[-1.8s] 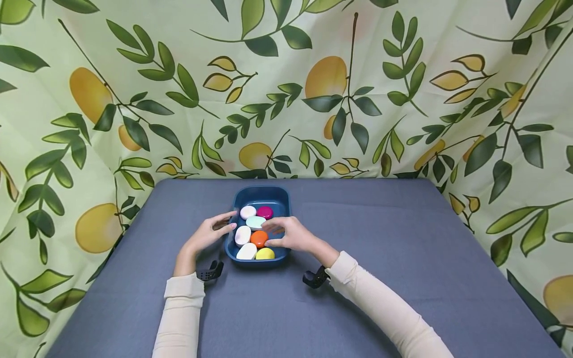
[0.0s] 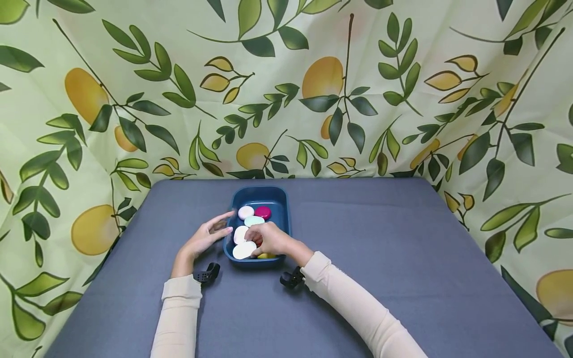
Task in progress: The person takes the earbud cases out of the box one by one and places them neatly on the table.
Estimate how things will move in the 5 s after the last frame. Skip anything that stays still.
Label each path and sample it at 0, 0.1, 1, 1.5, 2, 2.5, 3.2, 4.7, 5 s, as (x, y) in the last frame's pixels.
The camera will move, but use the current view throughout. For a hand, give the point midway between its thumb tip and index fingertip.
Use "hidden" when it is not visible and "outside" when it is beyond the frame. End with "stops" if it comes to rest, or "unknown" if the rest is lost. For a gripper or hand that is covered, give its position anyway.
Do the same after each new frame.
white oval earbud case: (244, 250) (244, 248) (282, 220) (310, 210) stops
right hand: (249, 251) (249, 249) (288, 222) (316, 212) (318, 211) (316, 209) (316, 205) (254, 237) (242, 240)

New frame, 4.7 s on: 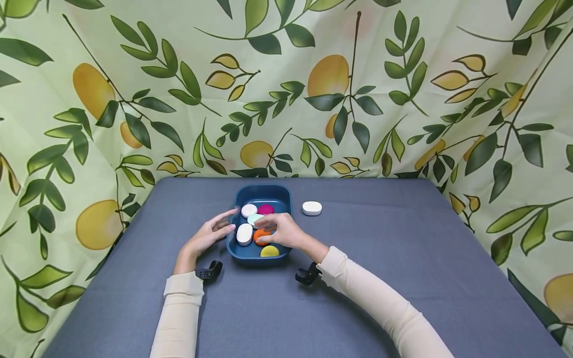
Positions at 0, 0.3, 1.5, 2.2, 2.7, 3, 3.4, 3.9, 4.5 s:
pale pink oval earbud case: (244, 234) (244, 234) (245, 237) (245, 245) (244, 243) (250, 233) (272, 221) (302, 214) (314, 220)
right hand: (257, 235) (245, 238) (244, 239) (248, 248) (248, 246) (253, 235) (275, 224) (307, 217) (319, 223)

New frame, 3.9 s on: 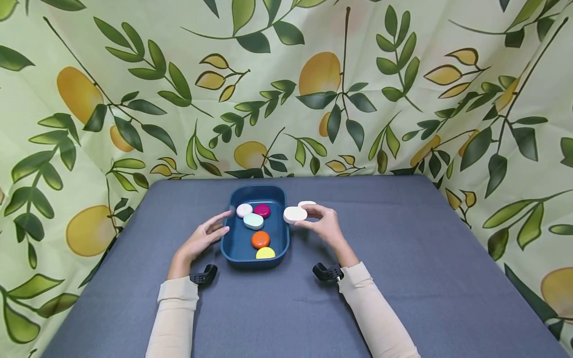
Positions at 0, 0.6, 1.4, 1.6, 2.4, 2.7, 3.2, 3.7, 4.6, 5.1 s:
pale pink oval earbud case: (295, 215) (308, 220) stops
right hand: (301, 217) (315, 223) (315, 224) (315, 223) (300, 213) (277, 219) (253, 224) stops

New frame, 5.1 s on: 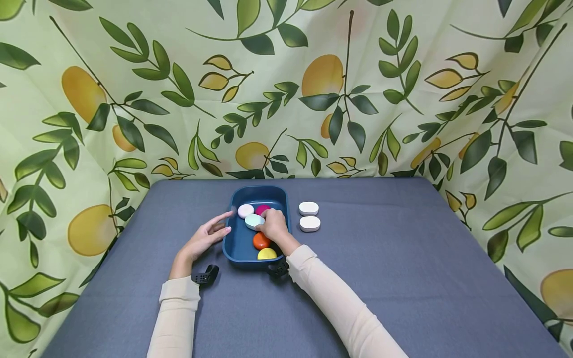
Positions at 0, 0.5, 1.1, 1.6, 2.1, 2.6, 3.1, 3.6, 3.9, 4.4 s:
mint oval earbud case: (254, 221) (250, 222) (271, 222) (301, 226) (310, 237) (312, 240) stops
right hand: (259, 225) (255, 225) (278, 226) (309, 229) (318, 239) (319, 243) (320, 243) (308, 234) (294, 236) (265, 238)

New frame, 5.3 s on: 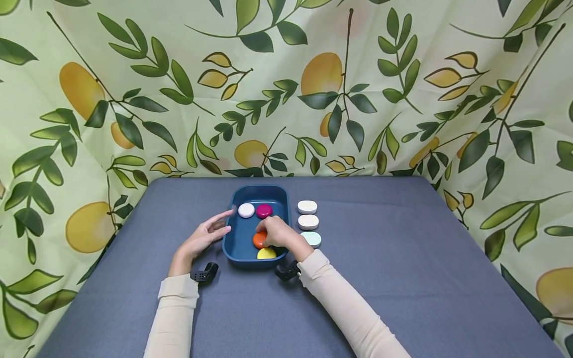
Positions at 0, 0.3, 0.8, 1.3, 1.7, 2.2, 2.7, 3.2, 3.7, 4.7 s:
orange round earbud case: (260, 240) (259, 239) (257, 242) (255, 242) (256, 233) (287, 212) (323, 204) (330, 208) (329, 208) hidden
right hand: (259, 241) (259, 241) (257, 242) (253, 245) (255, 236) (289, 214) (327, 206) (335, 209) (334, 208) (310, 205)

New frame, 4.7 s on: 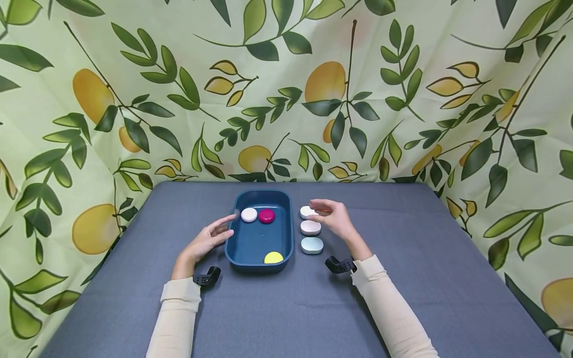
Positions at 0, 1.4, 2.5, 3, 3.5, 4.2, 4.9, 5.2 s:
yellow round earbud case: (273, 258) (270, 258) (254, 254) (253, 245) (274, 232) (315, 223) (334, 227) (334, 228)
right hand: (312, 210) (268, 260) (254, 258) (253, 248) (275, 235) (318, 224) (338, 228) (338, 229)

